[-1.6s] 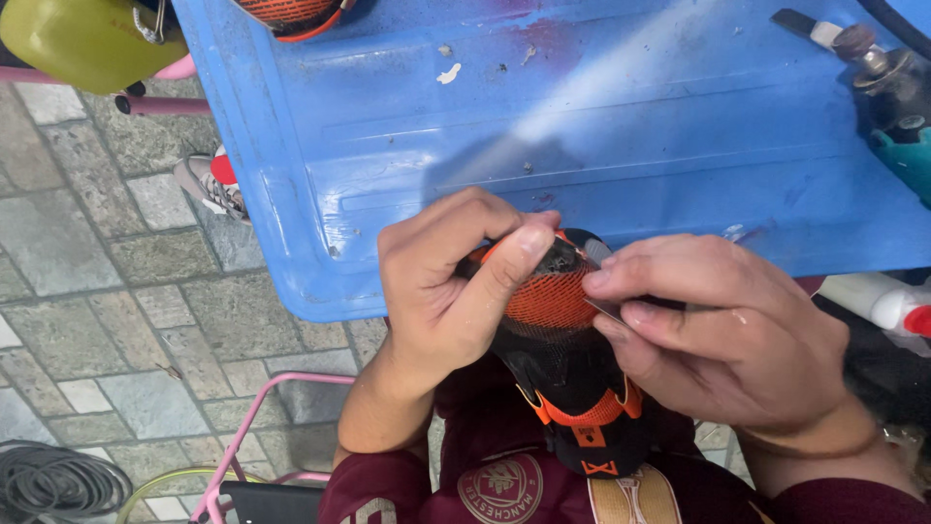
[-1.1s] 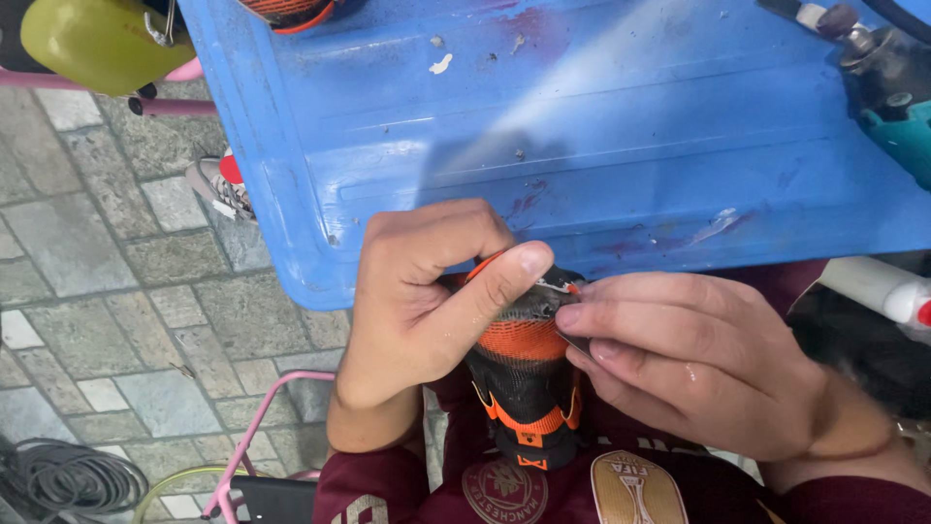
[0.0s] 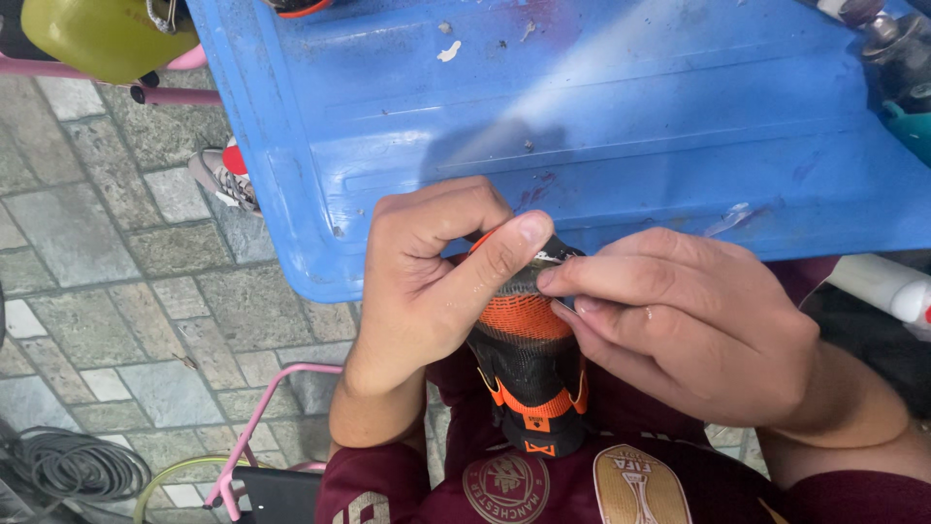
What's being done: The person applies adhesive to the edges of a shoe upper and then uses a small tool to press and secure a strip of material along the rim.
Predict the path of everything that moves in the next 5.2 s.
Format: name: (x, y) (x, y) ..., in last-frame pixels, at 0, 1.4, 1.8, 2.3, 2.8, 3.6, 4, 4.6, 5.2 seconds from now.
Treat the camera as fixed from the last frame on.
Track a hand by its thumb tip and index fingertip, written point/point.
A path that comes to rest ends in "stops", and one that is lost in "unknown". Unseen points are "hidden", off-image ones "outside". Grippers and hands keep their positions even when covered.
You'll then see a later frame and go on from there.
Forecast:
small blade with yellow handle: (570, 306) (574, 304) (568, 297) (572, 295) (569, 302) (562, 293) (569, 303) (562, 303) (563, 287)
right hand: (562, 301)/(604, 306) (564, 310)/(608, 305) (559, 294)/(605, 304) (559, 293)/(618, 303) (553, 300)/(599, 302) (555, 268)/(610, 305) (558, 306)/(604, 302) (549, 291)/(602, 305) (551, 273)/(605, 304)

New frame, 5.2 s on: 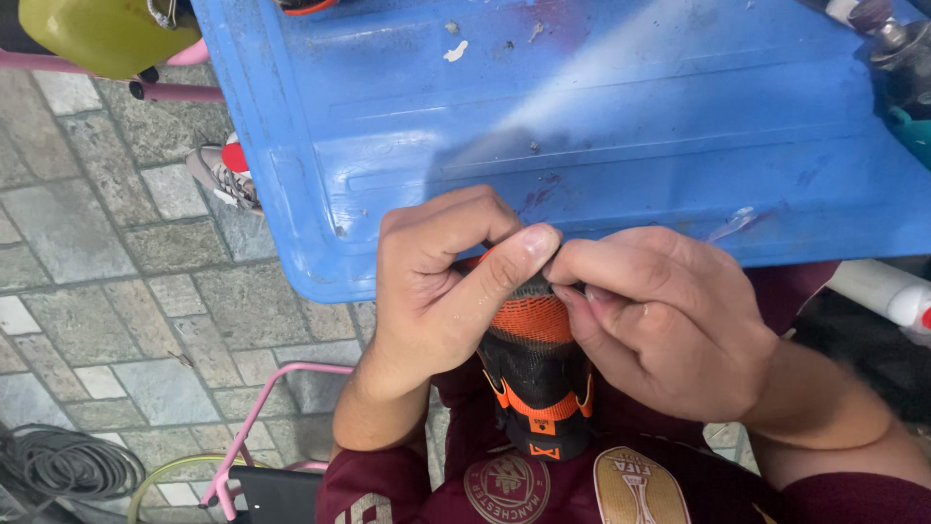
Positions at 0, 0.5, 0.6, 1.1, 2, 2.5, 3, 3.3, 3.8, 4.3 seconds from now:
black and orange shoe: (535, 349) (532, 351) (533, 351) (534, 351) (537, 354) (534, 355) (574, 370) (578, 366) (579, 377) (579, 383)
small blade with yellow handle: (576, 291) (582, 303) (584, 306) (580, 303) (589, 290) (699, 246) (706, 325) (681, 317) (663, 327) (647, 336)
left hand: (541, 236)/(528, 258) (543, 239)/(531, 255) (544, 238)/(534, 256) (546, 239)/(533, 260) (547, 240)/(535, 260) (543, 267)/(526, 243) (552, 300)/(487, 247) (556, 326)/(523, 288) (531, 342)/(521, 313) (531, 332)/(521, 306)
right hand: (564, 276)/(621, 309) (568, 303)/(618, 305) (568, 299)/(619, 306) (565, 283)/(602, 295) (577, 299)/(627, 297) (653, 272)/(676, 220) (586, 324)/(687, 324) (592, 295)/(667, 312) (574, 298)/(636, 320) (562, 308)/(625, 328)

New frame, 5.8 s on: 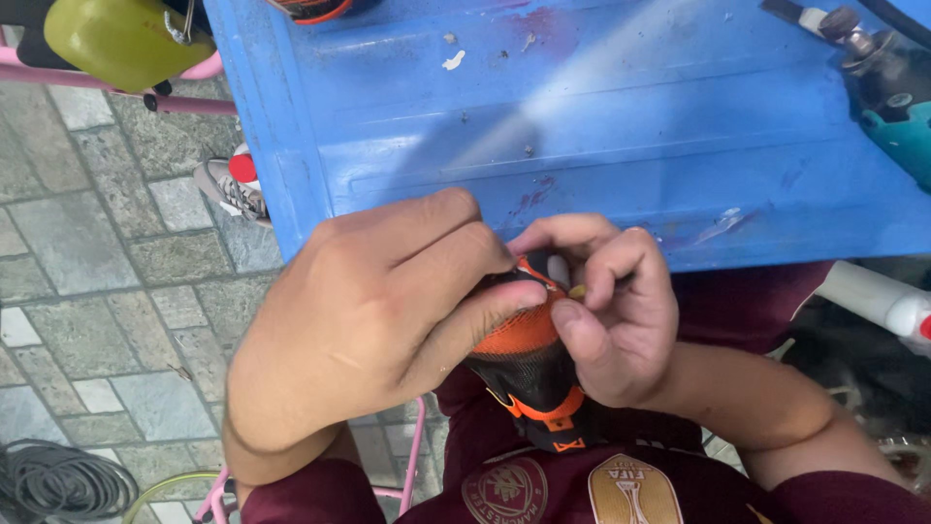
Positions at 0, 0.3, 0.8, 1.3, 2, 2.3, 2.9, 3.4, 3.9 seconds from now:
black and orange shoe: (532, 355) (530, 367) (522, 353) (520, 352) (521, 360) (517, 363) stops
small blade with yellow handle: (585, 290) (579, 278) (587, 272) (591, 309) (550, 318) (580, 329) (541, 338) stops
left hand: (535, 297)/(490, 265) (541, 334)/(469, 279) (505, 317)/(430, 305) (505, 277)/(441, 311) (517, 270)/(450, 306) (526, 274)/(457, 307) (513, 285)/(452, 316) stops
right hand: (561, 297)/(596, 277) (559, 294)/(596, 273) (570, 298)/(592, 272) (568, 308)/(576, 288) (553, 321)/(557, 313) (571, 328)/(579, 311) (558, 329)/(556, 326) (562, 338)/(559, 332) (561, 325)/(560, 323)

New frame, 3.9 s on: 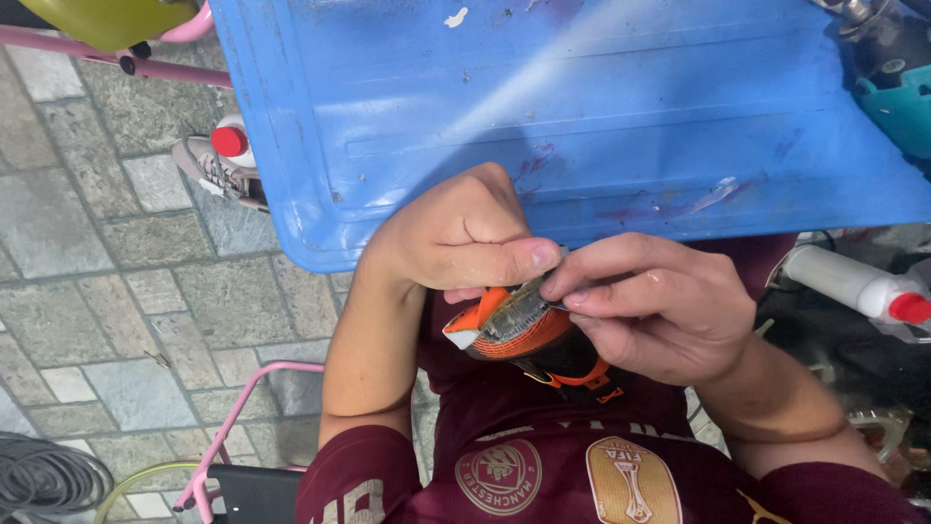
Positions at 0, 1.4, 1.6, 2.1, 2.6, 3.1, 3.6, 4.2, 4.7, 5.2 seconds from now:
black and orange shoe: (535, 335) (524, 339) (528, 337) (525, 340) (524, 341) (524, 345) (524, 343) (522, 343) (517, 343) (526, 336)
small blade with yellow handle: (564, 307) (554, 303) (558, 310) (552, 313) (550, 307) (561, 306) (547, 318) (543, 319) (541, 308) (597, 283)
left hand: (542, 250)/(468, 287) (531, 252)/(462, 290) (530, 251)/(464, 289) (531, 255)/(472, 298) (527, 248)/(467, 294) (523, 258)/(460, 298) (523, 263)/(459, 300) (521, 262)/(457, 301) (518, 257)/(461, 303) (504, 270)/(432, 301)
right hand: (581, 298)/(583, 294) (557, 300)/(573, 293) (566, 296)/(573, 298) (561, 303)/(567, 301) (550, 312)/(562, 296) (560, 298)/(572, 287) (554, 305)/(562, 305) (544, 323)/(563, 311) (543, 314)/(560, 300) (589, 278)/(599, 260)

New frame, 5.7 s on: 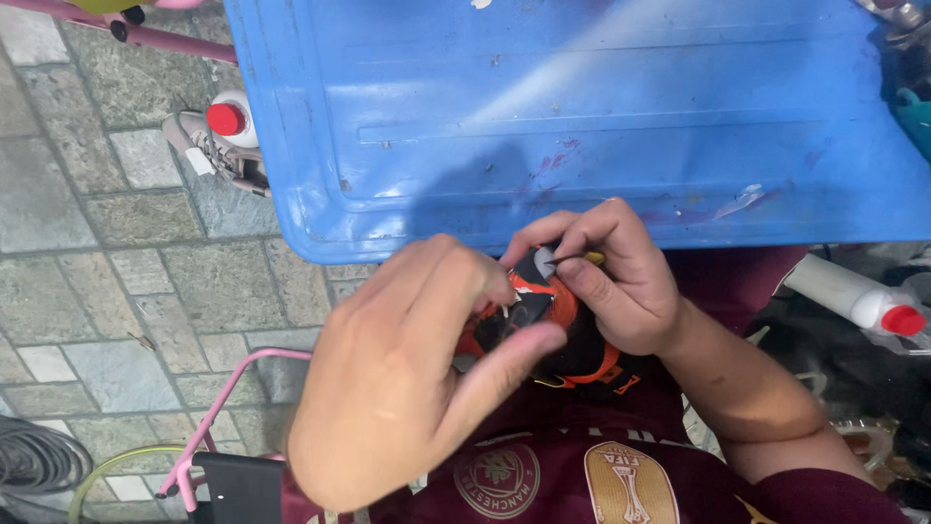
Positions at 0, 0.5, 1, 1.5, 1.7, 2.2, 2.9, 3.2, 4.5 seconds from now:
black and orange shoe: (560, 323) (544, 322) (574, 308) (585, 300) (584, 300) (581, 299) (576, 299) (580, 298) (632, 308)
small blade with yellow handle: (579, 258) (658, 266) (662, 296) (690, 247) (684, 252) (682, 260) (642, 265) (646, 268) (788, 248)
left hand: (559, 344)/(490, 309) (535, 249)/(529, 233) (611, 223)/(562, 208) (621, 219)/(543, 216) (619, 201)/(542, 221) (609, 188)/(531, 224) (601, 178)/(528, 223) (608, 180)/(533, 232) (715, 220)/(608, 295)
right hand: (569, 264)/(568, 249) (638, 268)/(648, 247) (637, 286)/(681, 286) (640, 254)/(671, 240) (636, 259)/(660, 249) (632, 269)/(663, 258) (626, 263)/(651, 257) (626, 267)/(658, 264) (711, 257)/(753, 247)

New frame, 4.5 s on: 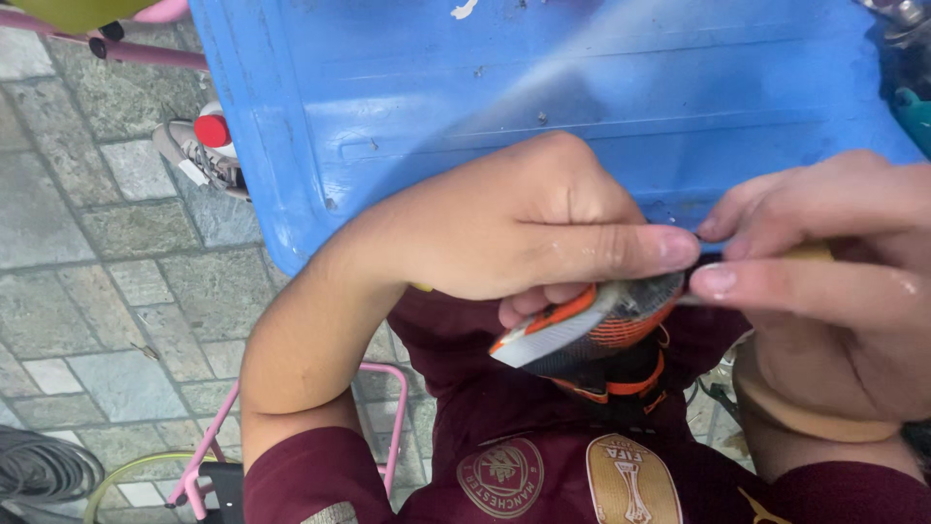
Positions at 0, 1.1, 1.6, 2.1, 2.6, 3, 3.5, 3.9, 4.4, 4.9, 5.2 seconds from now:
black and orange shoe: (599, 332) (596, 348) (601, 342) (584, 350) (584, 349) (591, 342) (589, 345) (592, 341) (596, 339) (600, 334) (602, 334)
small blade with yellow handle: (756, 271) hidden (656, 297) (608, 315) (600, 317) (631, 326) (617, 319) (623, 306) (627, 300) (680, 292) (688, 280)
left hand: (679, 246)/(579, 316) (675, 233)/(605, 314) (675, 235)/(631, 310) (675, 242)/(609, 314) (662, 234)/(605, 311) (656, 237)/(613, 312) (659, 243)/(615, 310) (652, 239)/(617, 307) (649, 240)/(604, 314) (647, 239)/(587, 313) (641, 240)/(591, 313)
right hand: (681, 278)/(722, 268) (659, 284)/(635, 305) (696, 289)/(656, 302) (647, 301)/(619, 311) (624, 268)/(614, 307) (647, 289)/(657, 321) (642, 314)/(618, 322) (648, 306)/(631, 302) (642, 312)/(634, 313) (653, 279)/(638, 293) (655, 263)/(646, 289)

